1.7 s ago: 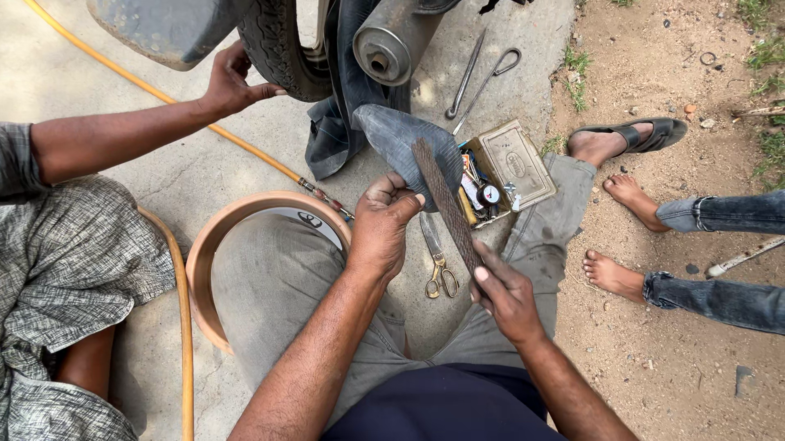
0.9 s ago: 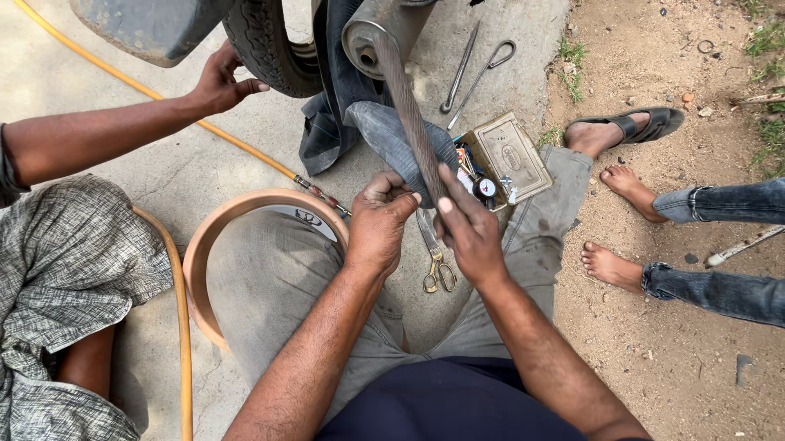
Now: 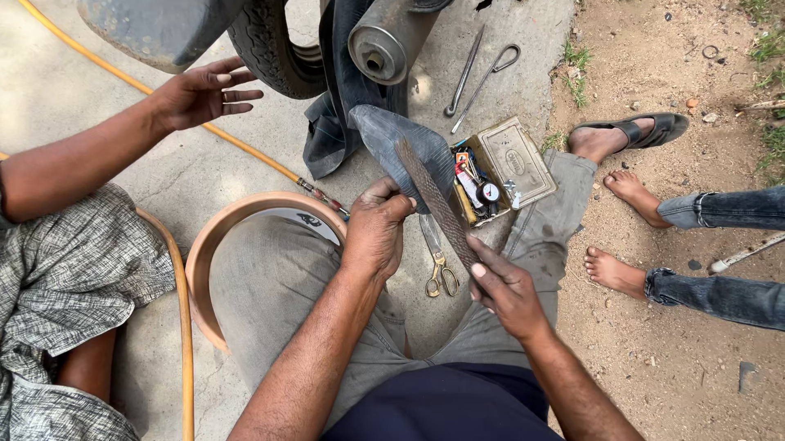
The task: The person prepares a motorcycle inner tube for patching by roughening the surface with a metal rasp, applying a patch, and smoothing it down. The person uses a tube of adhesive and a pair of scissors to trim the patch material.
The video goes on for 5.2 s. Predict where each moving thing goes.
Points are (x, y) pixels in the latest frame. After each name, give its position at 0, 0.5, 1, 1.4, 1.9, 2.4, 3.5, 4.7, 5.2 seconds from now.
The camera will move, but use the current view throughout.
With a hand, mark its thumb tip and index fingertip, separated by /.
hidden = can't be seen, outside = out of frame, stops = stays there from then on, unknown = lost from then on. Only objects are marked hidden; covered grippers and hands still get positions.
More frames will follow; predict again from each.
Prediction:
long metal rasp: (438, 208) (445, 209) (438, 188) (431, 109) (415, 106) (418, 113) (431, 122) (438, 125) (424, 258)
black rubber inner tube: (395, 145) (398, 147) (397, 147) (398, 155) (393, 155) stops
left hand: (412, 203)/(417, 182) (414, 203)/(418, 183) (414, 204)/(419, 184) (415, 208)/(412, 175) (411, 210)/(416, 179) (412, 205)/(418, 181) (416, 209)/(425, 189) (407, 209)/(416, 185) (381, 186)/(385, 189)
right hand: (474, 262)/(467, 230) (477, 264)/(471, 231) (473, 252)/(468, 218) (464, 197)/(462, 164) (452, 195)/(450, 161) (456, 198)/(454, 164) (455, 207)/(456, 175) (464, 197)/(465, 171) (411, 257)/(417, 258)

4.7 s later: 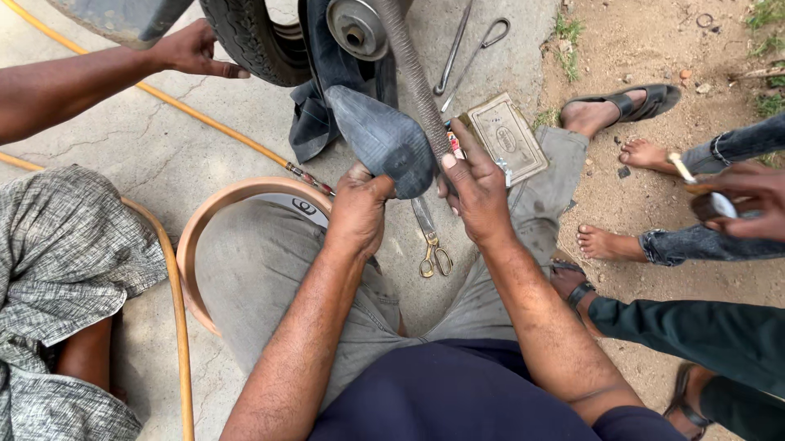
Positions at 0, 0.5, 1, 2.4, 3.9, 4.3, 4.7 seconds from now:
long metal rasp: (417, 88) (416, 233) (399, 257) stops
red and white adhesive tube: (457, 158) (457, 158) (457, 158) (445, 211) (419, 198) (418, 199) (425, 232)
left hand: (393, 183)/(401, 157) (365, 160)/(370, 163) (380, 168)/(376, 178) (397, 178)/(409, 153) (386, 184)/(382, 146) (386, 186)/(381, 147) (398, 192)/(390, 149)
right hand: (451, 168)/(452, 141) (404, 234)/(409, 235) (449, 191)/(453, 191) (474, 227)/(471, 192) (462, 214)/(466, 193) (499, 192)/(489, 180) (421, 216)/(416, 227)

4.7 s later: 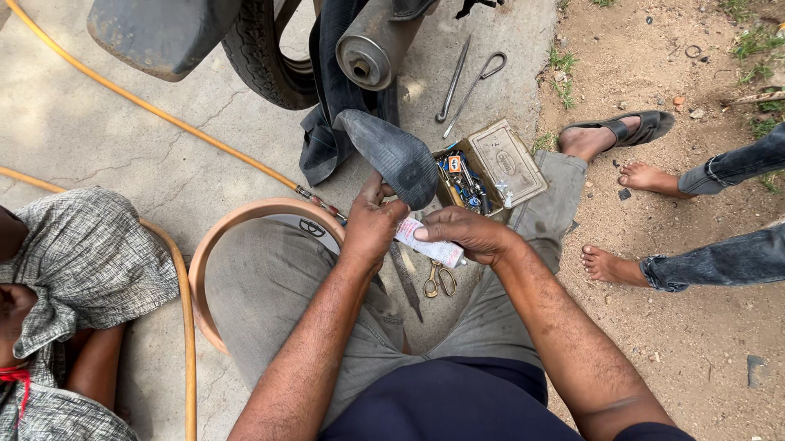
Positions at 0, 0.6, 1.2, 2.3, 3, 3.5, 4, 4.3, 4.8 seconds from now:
black rubber inner tube: (389, 152) (390, 138) (390, 140) (388, 138) (387, 136) (388, 138) (387, 140) (391, 141) (385, 136)
red and white adhesive tube: (429, 243) (481, 140) (488, 121) (485, 118) (461, 125) (487, 119) (485, 129) (502, 119) (399, 206)
left hand: (404, 201)/(397, 164) (391, 169)/(399, 161) (406, 185)/(405, 155) (405, 187)/(406, 155) (407, 189)/(408, 155) (402, 189)/(406, 155) (401, 189)/(402, 155) (405, 192)/(404, 155) (420, 188)/(391, 153)
right hand: (425, 224)/(420, 236) (492, 134)/(481, 140) (483, 122)/(485, 127) (470, 123)/(471, 123) (451, 124)/(454, 128) (476, 118)/(477, 124) (475, 131)/(476, 134) (516, 116)/(498, 124) (436, 214)/(413, 232)

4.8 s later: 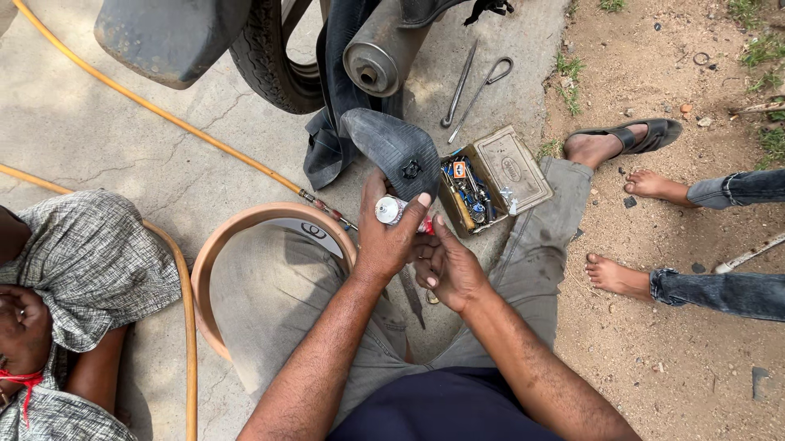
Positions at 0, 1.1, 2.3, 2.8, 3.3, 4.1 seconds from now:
red and white adhesive tube: (402, 214) (416, 211) (419, 218) (419, 211) (531, 126) (496, 152)
left hand: (426, 200)/(397, 164) (426, 214)/(393, 162) (429, 217)/(395, 164) (427, 220)/(395, 163) (411, 182)/(402, 166) (398, 161)/(413, 160)
right hand: (440, 224)/(416, 242) (438, 216)/(428, 200) (416, 216)/(441, 211) (414, 224)/(436, 210) (555, 177)/(554, 150) (459, 167)/(469, 144)

